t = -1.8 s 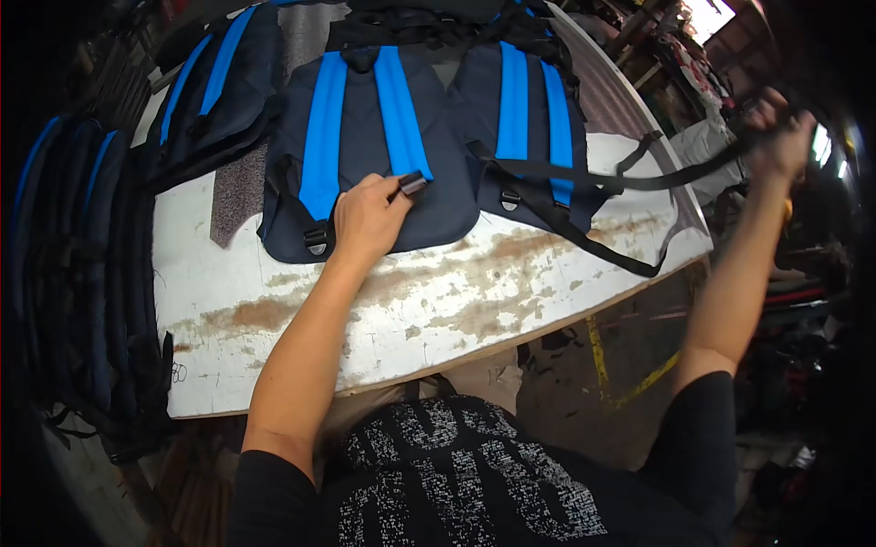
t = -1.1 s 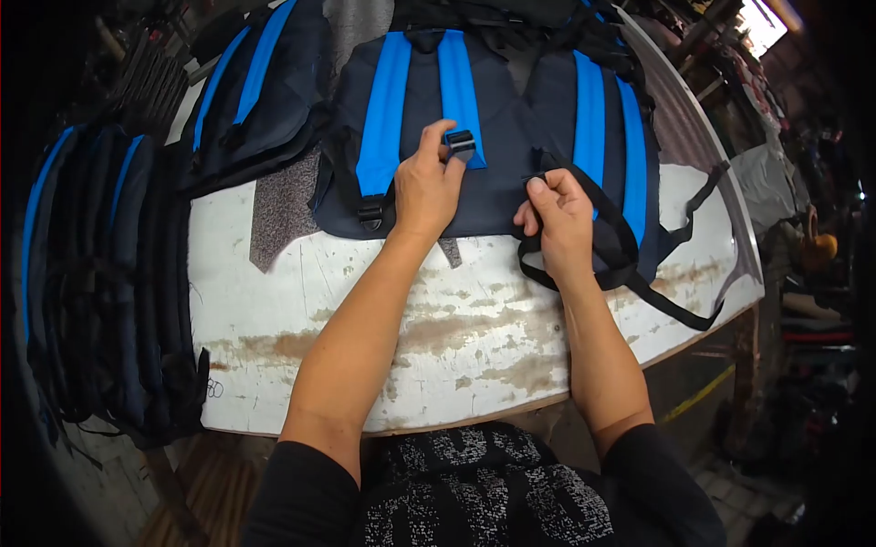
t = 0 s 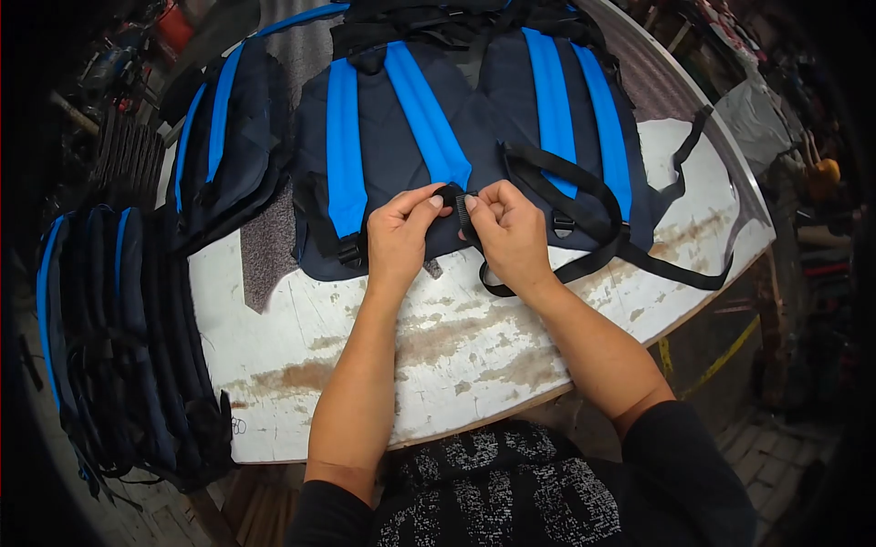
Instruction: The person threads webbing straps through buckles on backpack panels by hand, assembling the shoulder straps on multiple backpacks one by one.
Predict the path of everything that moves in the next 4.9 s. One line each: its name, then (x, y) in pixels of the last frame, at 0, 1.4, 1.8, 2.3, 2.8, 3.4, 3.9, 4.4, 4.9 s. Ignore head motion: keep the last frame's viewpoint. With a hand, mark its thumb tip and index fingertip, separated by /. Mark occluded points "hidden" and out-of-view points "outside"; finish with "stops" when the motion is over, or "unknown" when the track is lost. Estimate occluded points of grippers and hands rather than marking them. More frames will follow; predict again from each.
navy backpack panel with blue straps: (386, 157) (396, 156) (404, 154) (422, 158) (425, 163) (412, 167) (403, 181) (408, 170) (383, 184)
left hand: (437, 199)/(442, 186) (449, 210)/(451, 207) (453, 203)/(456, 205) (159, 114)/(178, 92) (316, 284)/(279, 246) (300, 433)/(291, 386) (120, 440)/(147, 453) unknown
right hand: (469, 199)/(476, 212) (460, 237)/(454, 195) (460, 219)/(455, 195) (463, 225)/(463, 194) (473, 215)/(462, 182) (488, 210)/(473, 189) (470, 215)/(463, 198) (439, 243)/(427, 224) (445, 228)/(442, 215)

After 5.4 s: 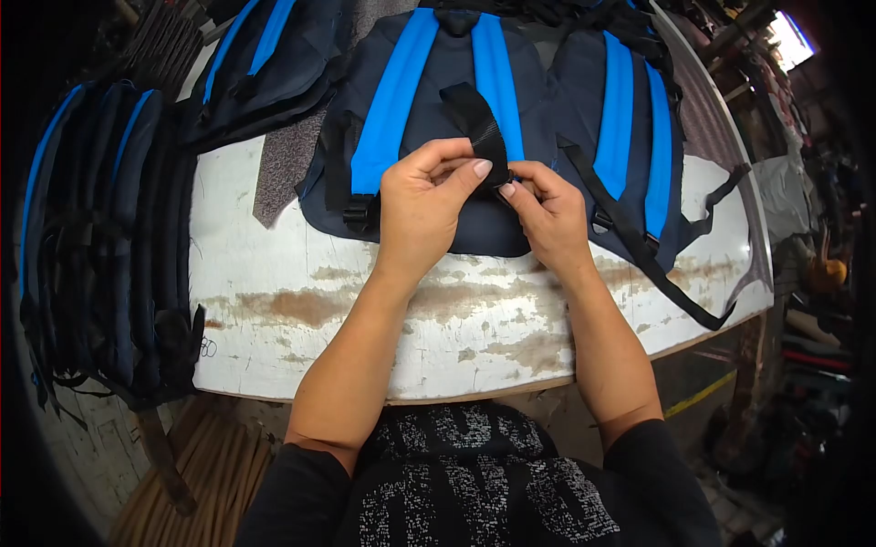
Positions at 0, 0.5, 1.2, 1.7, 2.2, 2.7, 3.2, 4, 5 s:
navy backpack panel with blue straps: (438, 129) (443, 128) (445, 130) (446, 132) (446, 132) (449, 132) (494, 142) (511, 146) (519, 142)
left hand: (483, 165)/(477, 145) (487, 167)/(481, 143) (487, 170)/(484, 152) (482, 164)/(483, 165) (501, 179)/(494, 167) (507, 183)/(477, 137) (576, 292)/(589, 288) (547, 266)/(542, 201) (588, 230)/(592, 210)
right hand: (501, 187)/(501, 177) (504, 186)/(502, 177) (504, 186)/(503, 183) (507, 185)/(504, 183) (508, 184)/(509, 180) (515, 179)/(516, 179) (535, 173)/(531, 172) (601, 157)/(571, 149) (572, 172)/(580, 137)

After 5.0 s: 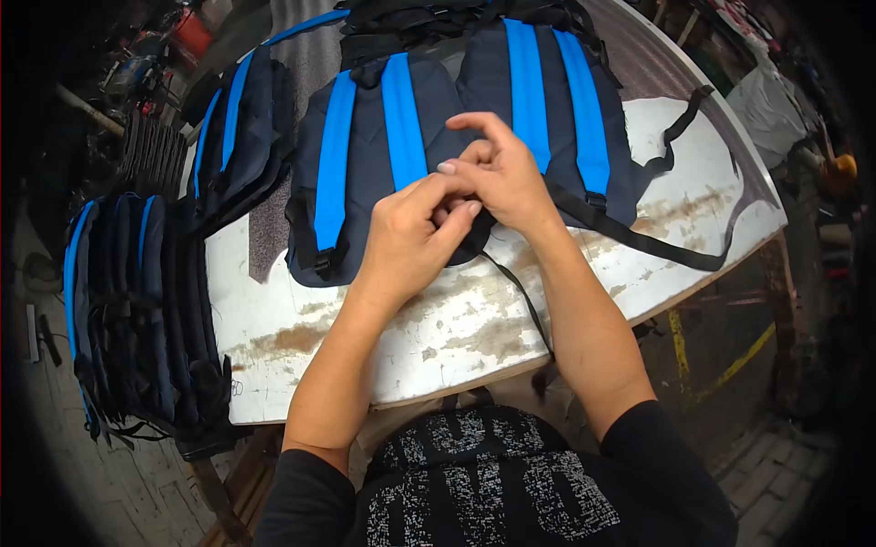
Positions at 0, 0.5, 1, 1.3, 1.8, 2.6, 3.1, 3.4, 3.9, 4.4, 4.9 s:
navy backpack panel with blue straps: (372, 164) (367, 169) (384, 176) (377, 181) (366, 186) (268, 174) (180, 160) (187, 155) (210, 123) (217, 125) (209, 123)
left hand: (471, 210)/(465, 190) (416, 208)/(404, 188) (464, 237)/(459, 205) (352, 149)/(341, 135) (320, 277)/(291, 267) (249, 277)/(222, 253) (146, 226)/(116, 239) (240, 205)/(196, 202) (253, 183)/(213, 185) (230, 183)/(216, 188) (222, 199)/(184, 199)
right hand: (445, 166)/(450, 132) (416, 223)/(404, 187) (474, 151)/(468, 131) (442, 254)/(421, 237) (462, 194)/(492, 172) (430, 209)/(432, 166) (233, 156)/(256, 126) (338, 253)/(338, 240) (335, 245)/(336, 236) stops

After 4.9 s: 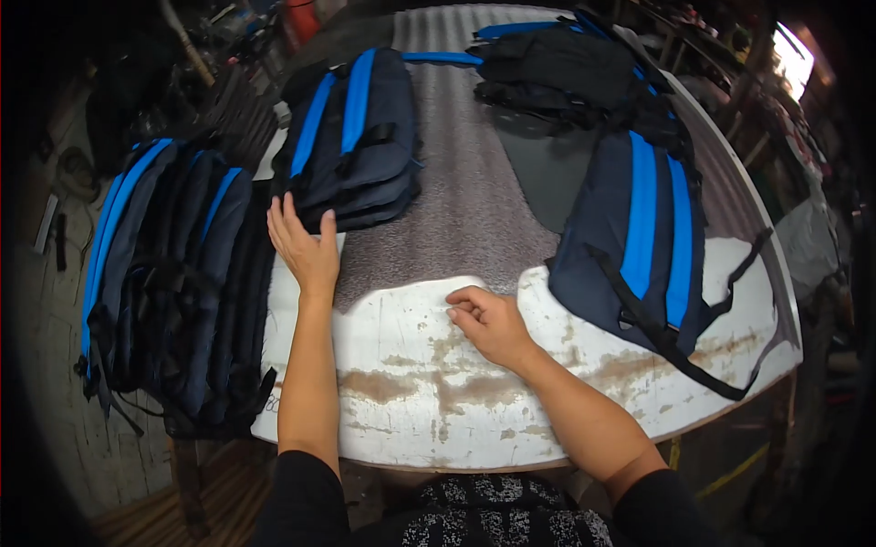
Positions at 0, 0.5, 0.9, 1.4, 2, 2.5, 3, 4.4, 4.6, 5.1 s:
navy backpack panel with blue straps: (348, 126) (362, 112) (350, 121) (346, 120) (342, 126) (337, 132) stops
navy backpack panel with blue straps: (643, 232) (643, 232) (643, 232) (643, 232) (643, 232) (643, 232) (642, 239) (505, 220) (518, 225) (530, 227)
left hand: (331, 212)/(288, 193) (405, 194)/(401, 178) (405, 188)/(391, 171) (360, 187)/(366, 164) (351, 191)/(354, 173) (366, 210)/(382, 170) (554, 275)/(558, 213) (418, 278)/(409, 248) (426, 288)/(421, 260) (448, 294)/(450, 274)
right hand: (452, 312)/(452, 302) (452, 313)/(454, 302) (453, 312)/(452, 303) (452, 311)/(452, 303) (452, 312)/(451, 304) (453, 312)/(453, 303) (450, 330)/(451, 321) (444, 346)/(451, 339) (446, 343)/(451, 337) (471, 319)/(479, 312)

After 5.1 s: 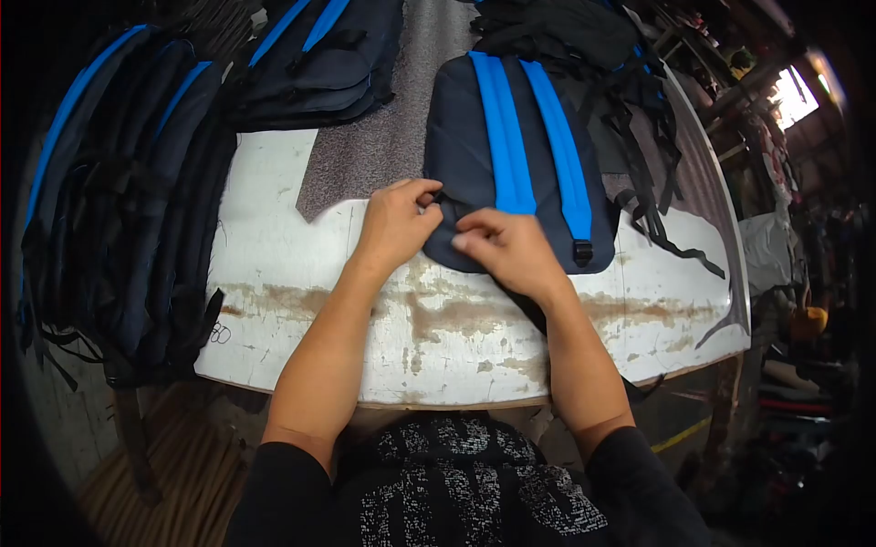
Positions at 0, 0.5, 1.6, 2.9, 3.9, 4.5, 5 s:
navy backpack panel with blue straps: (517, 157) (543, 168) (540, 177) (563, 170) (522, 143) (530, 148) (530, 148)
left hand: (433, 208)/(436, 187) (461, 223)/(465, 205) (467, 238)/(474, 224) (527, 261)/(544, 228) (490, 177)/(493, 174) (508, 194)/(511, 184) (507, 196)/(512, 183)
right hand: (462, 235)/(468, 229) (465, 229)/(480, 185) (787, 285)/(785, 257) (634, 251)/(627, 248) (516, 201)/(523, 222) (518, 204)/(523, 220) (517, 208)/(523, 220)

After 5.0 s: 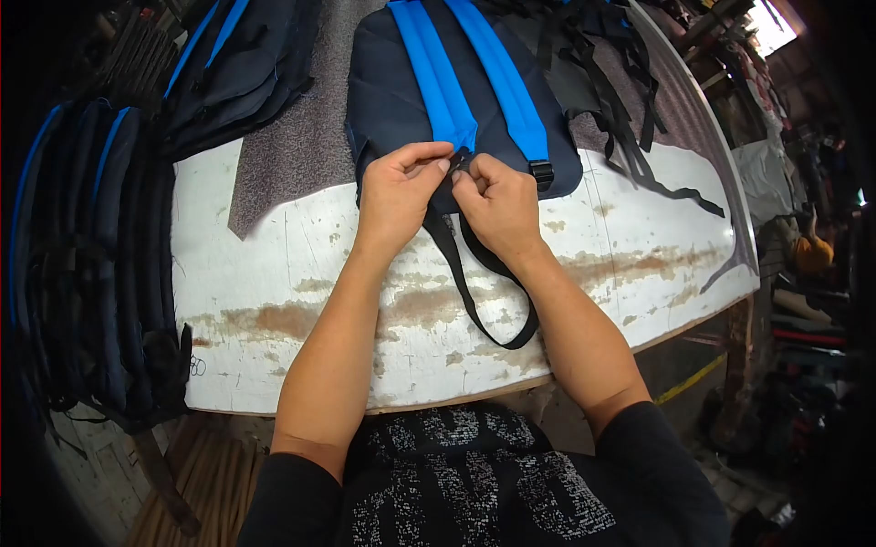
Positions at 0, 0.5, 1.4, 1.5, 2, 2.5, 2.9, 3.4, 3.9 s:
left hand: (444, 162)/(449, 146) (448, 168)/(448, 144) (445, 171)/(447, 151) (445, 171)/(447, 151) (437, 172)/(445, 144) (430, 159)/(428, 130) (438, 160)/(434, 132) (393, 125)/(389, 119) (245, 123)/(274, 116)
right hand: (458, 174)/(469, 186) (463, 172)/(469, 177) (464, 176)/(474, 185) (464, 177)/(473, 183) (460, 174)/(466, 167) (453, 184)/(455, 156) (446, 195)/(450, 158) (439, 209)/(440, 174) (434, 211)/(435, 168)

